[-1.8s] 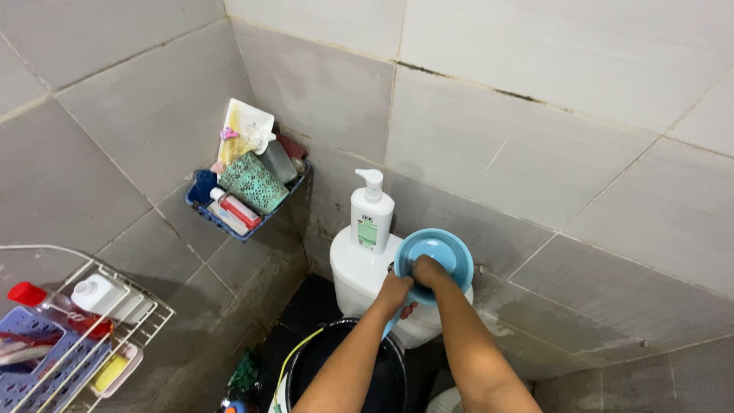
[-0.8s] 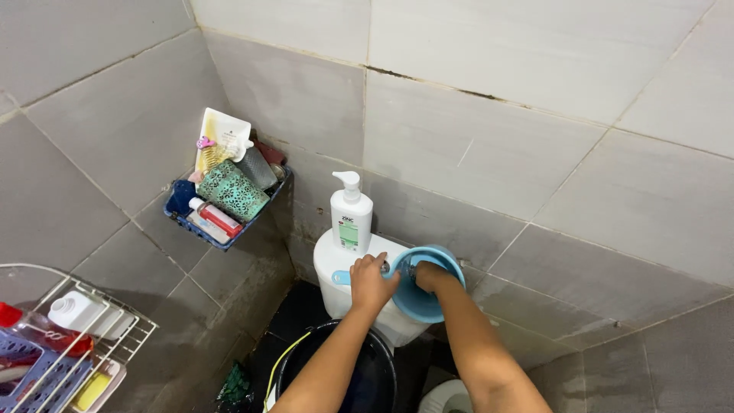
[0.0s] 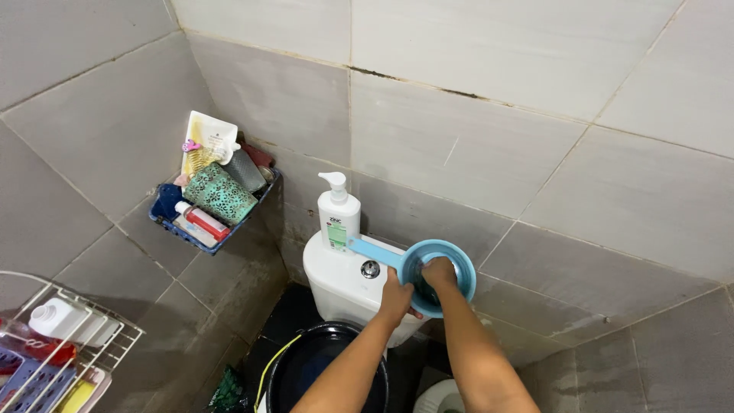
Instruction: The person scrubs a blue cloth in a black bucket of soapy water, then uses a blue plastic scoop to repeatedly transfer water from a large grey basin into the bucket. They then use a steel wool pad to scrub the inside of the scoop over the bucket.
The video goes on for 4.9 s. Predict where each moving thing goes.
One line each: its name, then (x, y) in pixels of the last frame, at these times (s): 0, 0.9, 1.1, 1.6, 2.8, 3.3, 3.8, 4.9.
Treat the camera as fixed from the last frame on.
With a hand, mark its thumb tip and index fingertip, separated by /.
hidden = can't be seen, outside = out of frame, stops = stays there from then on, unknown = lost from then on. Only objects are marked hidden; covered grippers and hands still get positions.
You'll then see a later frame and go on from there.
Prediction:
light blue plastic scoop: (434, 274) (433, 267) (433, 270) (427, 270) (359, 325) (264, 404) outside outside
steel wool pad: (427, 289) (418, 287) (426, 293) hidden (372, 322) (281, 366) outside outside
left hand: (410, 286)/(397, 259) (415, 284)/(407, 260) (413, 284)/(408, 259) (411, 285)/(406, 264) (342, 348)/(347, 322) outside/(251, 391) outside outside
right hand: (420, 266)/(425, 269) (413, 277)/(414, 275) (415, 269)/(416, 274) (413, 268)/(413, 266) (363, 310)/(364, 295) (277, 361)/(284, 341) outside outside

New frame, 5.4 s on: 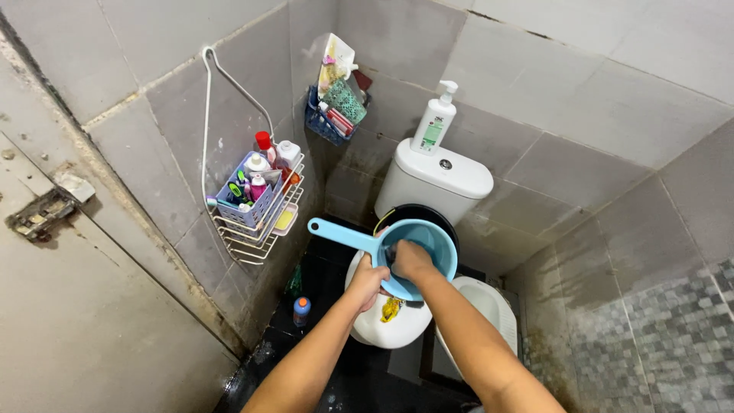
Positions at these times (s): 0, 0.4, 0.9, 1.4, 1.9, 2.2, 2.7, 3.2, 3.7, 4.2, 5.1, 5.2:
light blue plastic scoop: (411, 257) (408, 266) (417, 266) (411, 279) (409, 281) (407, 283) (410, 289) (406, 292) (395, 296) (397, 292) (358, 264) (359, 263)
steel wool pad: (390, 255) (401, 264) (399, 271) (398, 278) (392, 283) (391, 280) (398, 293) (392, 296) (396, 304) (381, 293) (395, 266) (403, 283)
left hand: (389, 277)/(386, 235) (391, 286)/(390, 266) (395, 287)/(396, 259) (393, 300)/(388, 269) (387, 300)/(383, 265) (386, 303)/(381, 260) (389, 307)/(386, 279) (385, 310)/(382, 278) (380, 318)/(374, 286) (374, 313)/(369, 271) (342, 288)/(333, 243) (343, 288)/(334, 242)
right hand: (395, 262)/(393, 253) (398, 251)/(398, 248) (400, 282)/(399, 274) (399, 262)/(397, 257) (390, 286)/(388, 281) (391, 262)/(390, 256) (394, 279)/(393, 279) (387, 282)/(388, 276) (392, 281)/(394, 279) (373, 293)/(372, 291) (391, 265)/(404, 244) (385, 266)/(398, 247)

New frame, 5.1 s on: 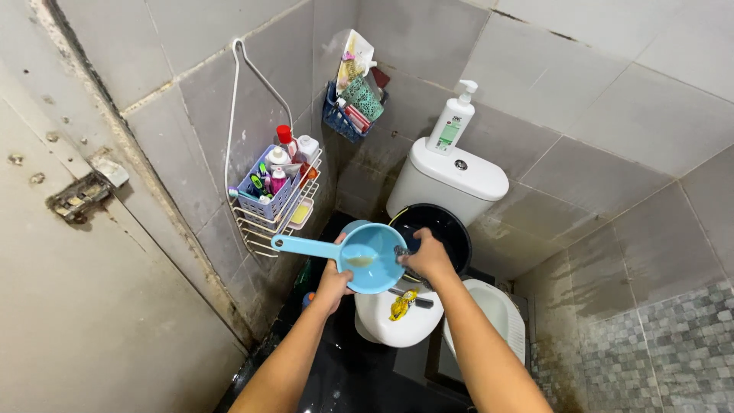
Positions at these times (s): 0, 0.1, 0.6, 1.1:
light blue plastic scoop: (368, 256) (368, 255) (374, 226) (376, 222)
steel wool pad: (404, 259) (411, 277) (401, 268) (402, 272)
left hand: (351, 279)/(344, 235) (352, 279)/(345, 234) (354, 264)/(361, 221) (347, 254)/(360, 215)

